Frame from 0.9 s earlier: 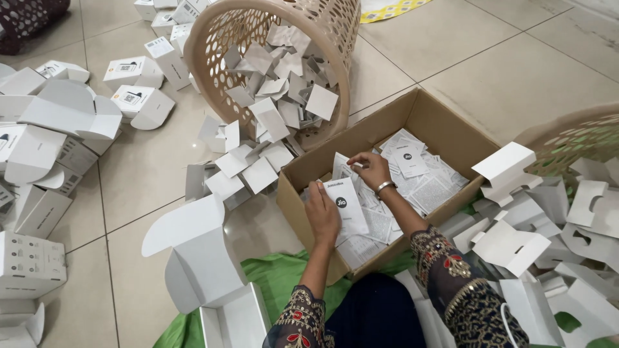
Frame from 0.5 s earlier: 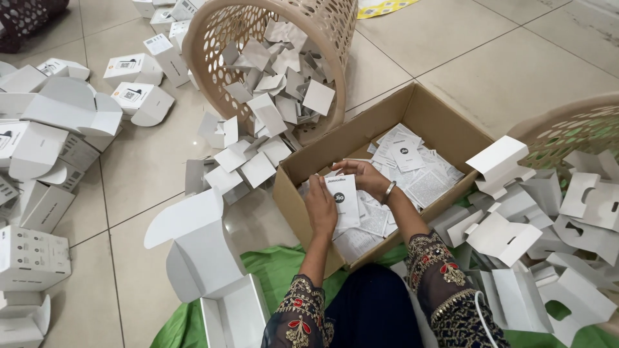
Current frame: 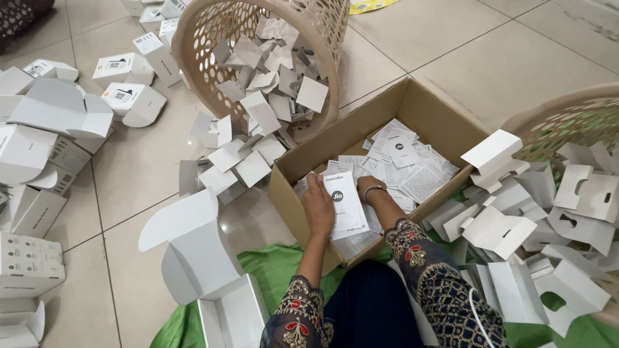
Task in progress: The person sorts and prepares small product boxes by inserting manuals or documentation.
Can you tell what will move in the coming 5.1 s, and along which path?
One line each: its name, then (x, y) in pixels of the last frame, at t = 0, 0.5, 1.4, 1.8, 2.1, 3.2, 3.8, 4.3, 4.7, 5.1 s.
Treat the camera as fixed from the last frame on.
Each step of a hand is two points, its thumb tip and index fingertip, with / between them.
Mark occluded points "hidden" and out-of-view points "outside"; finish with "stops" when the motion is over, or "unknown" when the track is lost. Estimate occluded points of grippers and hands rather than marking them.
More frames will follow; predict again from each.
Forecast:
white Jio manual booklets: (344, 204) (344, 202) (277, 270) (243, 302) (230, 301) (257, 300) (249, 313) stops
open white product box with lid: (218, 287) (218, 287) (218, 287) (218, 287) (218, 287) (232, 280) stops
small clear packet: hidden hidden (328, 220) (243, 323) (231, 325) hidden (294, 270) (377, 279) (436, 285) hidden
left hand: (319, 176)/(320, 180) (320, 178)/(323, 180) (252, 261)/(263, 266) (198, 304)/(205, 300) (171, 310)/(179, 308) (218, 309)/(212, 293) (297, 268)/(297, 254) (452, 288)/(454, 275) (438, 291)/(441, 283) (394, 270)/(392, 254)
right hand: (360, 191)/(361, 190) (358, 181)/(359, 183) (332, 219)/(335, 205) (246, 313)/(243, 304) (235, 329)/(224, 319) (238, 324)/(239, 294) (293, 189)/(289, 171) (431, 276)/(432, 265) (433, 306)/(434, 287) (449, 281)/(447, 266)

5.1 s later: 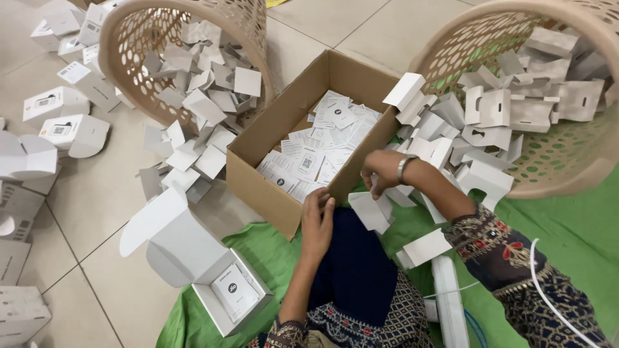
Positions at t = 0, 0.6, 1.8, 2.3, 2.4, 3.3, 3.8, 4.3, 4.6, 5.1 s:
open white product box with lid: (213, 268) (213, 268) (212, 258) (213, 265) (212, 263) (217, 269) (219, 269) (216, 269) (208, 277) (204, 282)
small clear packet: hidden hidden (179, 298) (180, 302) (180, 301) (184, 301) (185, 304) (187, 307) (220, 267) hidden
white slotted cardboard insert: (371, 209) (227, 282) (186, 306) (193, 308) (193, 306) (210, 301) (220, 290) (230, 285) (233, 265) (246, 263)
left hand: (331, 201)/(327, 191) (227, 273)/(218, 259) (176, 289)/(188, 280) (171, 295)/(187, 286) (171, 294)/(190, 284) (165, 299)/(173, 297) (177, 296)/(181, 295) (182, 292)/(183, 292) (217, 255)/(213, 249) (186, 186)/(186, 184)
right hand: (379, 201)/(376, 191) (267, 240)/(263, 241) (194, 311)/(182, 275) (202, 311)/(181, 282) (202, 308)/(187, 276) (212, 290)/(197, 285) (225, 328)/(231, 316) (236, 289)/(248, 283) (242, 270)/(238, 256) (246, 273)/(232, 252)

